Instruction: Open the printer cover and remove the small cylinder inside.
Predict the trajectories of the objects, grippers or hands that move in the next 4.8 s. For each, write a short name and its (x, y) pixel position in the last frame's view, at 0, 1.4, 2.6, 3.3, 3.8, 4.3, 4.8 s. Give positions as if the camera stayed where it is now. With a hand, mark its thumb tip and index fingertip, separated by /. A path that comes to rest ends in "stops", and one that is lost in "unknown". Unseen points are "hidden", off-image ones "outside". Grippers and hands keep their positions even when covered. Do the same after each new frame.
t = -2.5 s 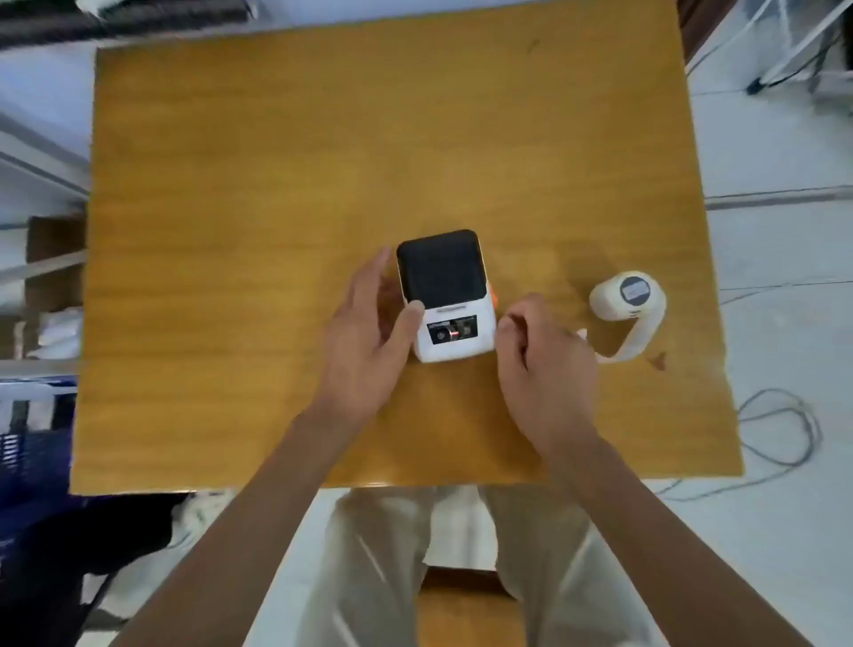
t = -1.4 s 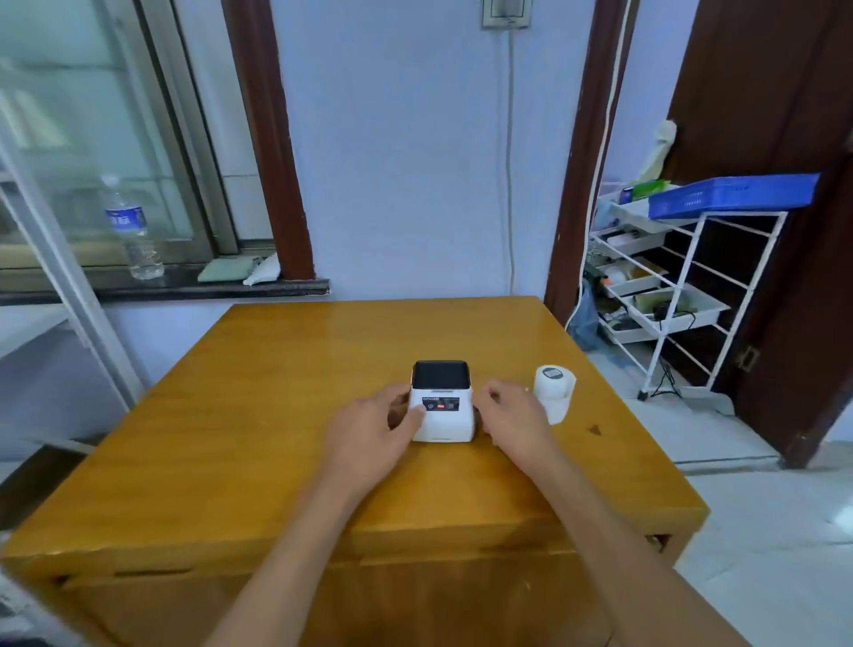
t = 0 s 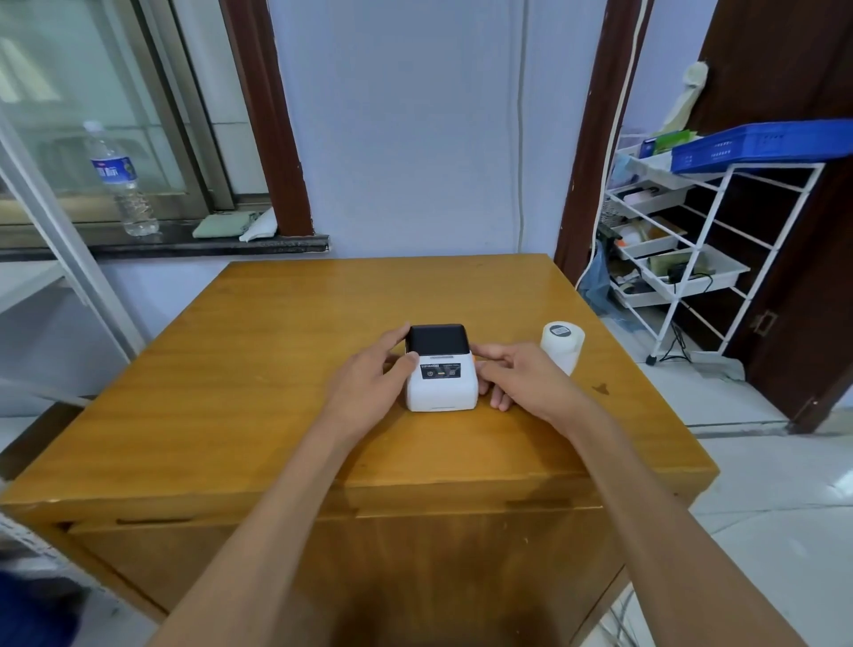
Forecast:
black printer cover: (437, 339) (437, 339) (436, 307) stops
left hand: (410, 349)/(407, 319) (412, 350)/(406, 317) (416, 358)/(415, 334) (413, 360)/(429, 349) (412, 359)/(427, 352) (436, 361)/(425, 358) (436, 359)/(424, 358)
right hand: (480, 363)/(468, 340) (485, 360)/(466, 337) (470, 288)/(473, 372) (448, 335)/(475, 343) (437, 353)/(438, 345) (439, 349)/(436, 347) (441, 346)/(434, 345)

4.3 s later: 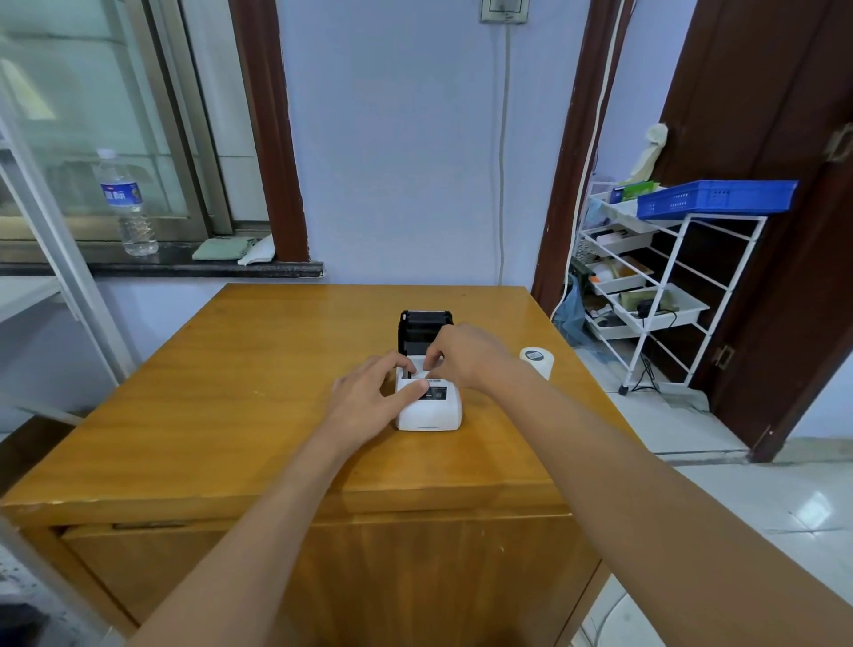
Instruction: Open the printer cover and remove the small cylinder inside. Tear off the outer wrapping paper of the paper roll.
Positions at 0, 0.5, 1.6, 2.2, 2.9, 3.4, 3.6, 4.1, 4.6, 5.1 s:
small white cylinder: hidden hidden hidden (473, 354) (487, 378) stops
white paper roll: (536, 363) (536, 363) (536, 363) (536, 363) (536, 363) (536, 363) (535, 371) (532, 362) (403, 502) (355, 540)
left hand: (424, 378)/(413, 376) (424, 376)/(412, 376) (422, 376)/(412, 374) (421, 374)/(413, 373) (411, 374)/(424, 372) (411, 374)/(422, 373) (411, 375)/(422, 375) (416, 377)/(419, 368) (411, 507)/(407, 480) (371, 535)/(370, 499)
right hand: (426, 369)/(424, 367) (428, 366)/(421, 366) (428, 367)/(428, 359) (474, 361)/(482, 363) (483, 381)/(494, 382) (546, 342)/(572, 351) (516, 351)/(560, 350) (518, 358)/(531, 347) (402, 522)/(396, 467) (442, 527)/(447, 543)

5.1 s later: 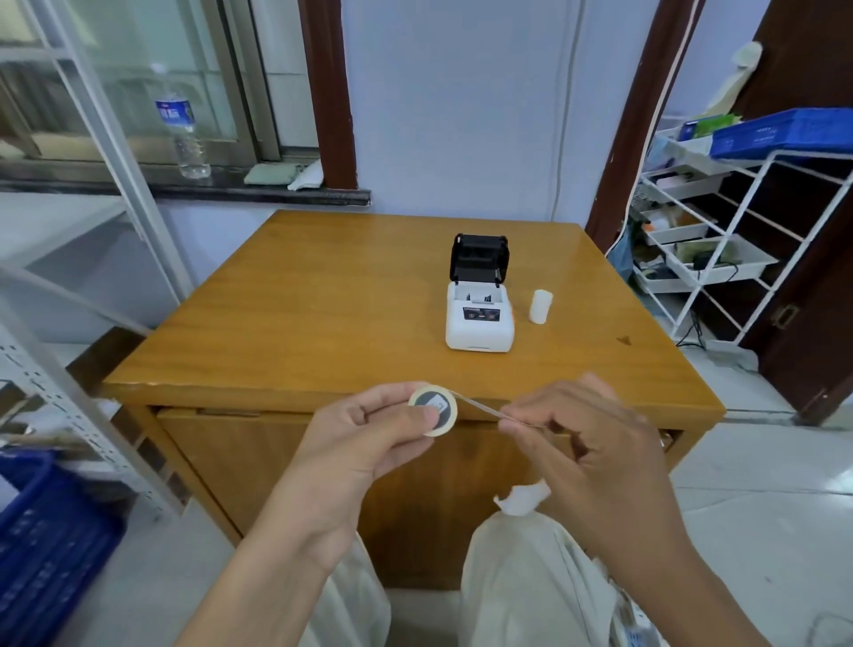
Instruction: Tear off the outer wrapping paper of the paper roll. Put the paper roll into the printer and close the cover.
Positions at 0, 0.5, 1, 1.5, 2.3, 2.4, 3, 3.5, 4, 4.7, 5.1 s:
white paper roll: (433, 411) (503, 399) (504, 473) (515, 454) (507, 496) (503, 479) (508, 484) (494, 461) (494, 458) (510, 281) (492, 277)
left hand: (442, 415)/(434, 393) (503, 405)/(514, 396) (541, 450)/(542, 436) (530, 444)/(530, 431) (528, 481)/(527, 467) (521, 461)/(526, 469) (521, 483)/(532, 496) (502, 455)/(527, 463) (491, 443)/(512, 474) (465, 291)/(469, 278) (468, 301)/(472, 291)
right hand: (505, 419)/(510, 432) (498, 432)/(513, 382) (497, 510)/(493, 452) (478, 477)/(481, 434) (479, 521)/(461, 484) (477, 497)/(464, 459) (501, 514)/(488, 462) (481, 492)/(482, 428) (510, 493)/(495, 438) (522, 303)/(507, 267) (494, 291)/(481, 272)

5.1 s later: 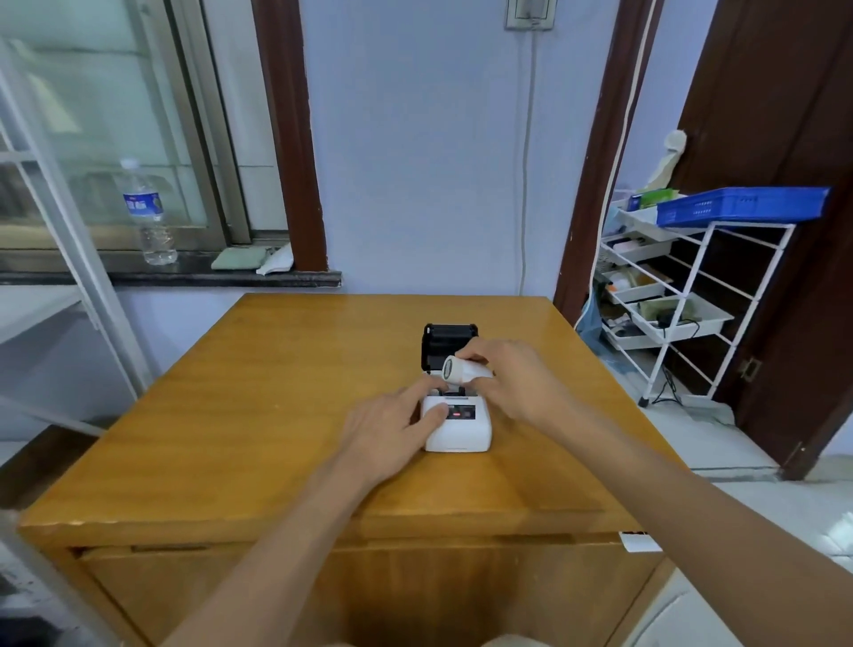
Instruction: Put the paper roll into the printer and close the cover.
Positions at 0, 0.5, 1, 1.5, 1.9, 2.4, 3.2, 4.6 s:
white paper roll: (465, 371) (451, 384) stops
left hand: (442, 399)/(445, 385) (441, 407)/(427, 396) (441, 407)/(427, 394) (442, 407)/(417, 379) (440, 405)/(416, 380) (433, 396)/(416, 383) (435, 401)/(413, 374) (439, 403)/(402, 361)
right hand: (469, 383)/(454, 363) (453, 388)/(446, 376) (457, 385)/(456, 386) (448, 382)/(450, 374) (460, 378)/(452, 383) (458, 410)/(459, 410) (468, 435)/(461, 408) (471, 351)/(454, 324)

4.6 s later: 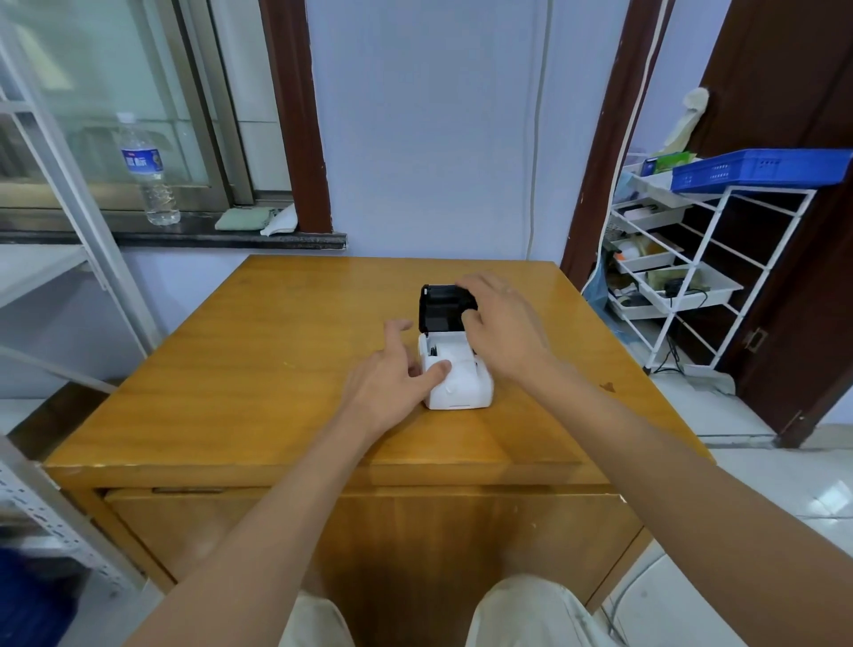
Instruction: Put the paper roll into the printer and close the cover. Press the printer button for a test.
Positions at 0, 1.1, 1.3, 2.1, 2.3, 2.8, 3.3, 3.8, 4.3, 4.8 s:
black printer cover: (446, 308) (450, 335) (450, 340) (450, 341) (451, 341) (449, 339) (457, 341) stops
left hand: (444, 360)/(408, 320) (440, 355)/(416, 331) (439, 354)/(414, 330) (464, 384)/(423, 333) (467, 382)/(425, 331) (432, 343)/(420, 331) (435, 356)/(426, 331) (442, 360)/(425, 328) stops
right hand: (477, 310)/(460, 283) (456, 326)/(449, 322) (453, 342)/(443, 327) (454, 350)/(441, 335) (452, 351)/(439, 334) (455, 340)/(443, 316) (482, 361)/(479, 325) stops

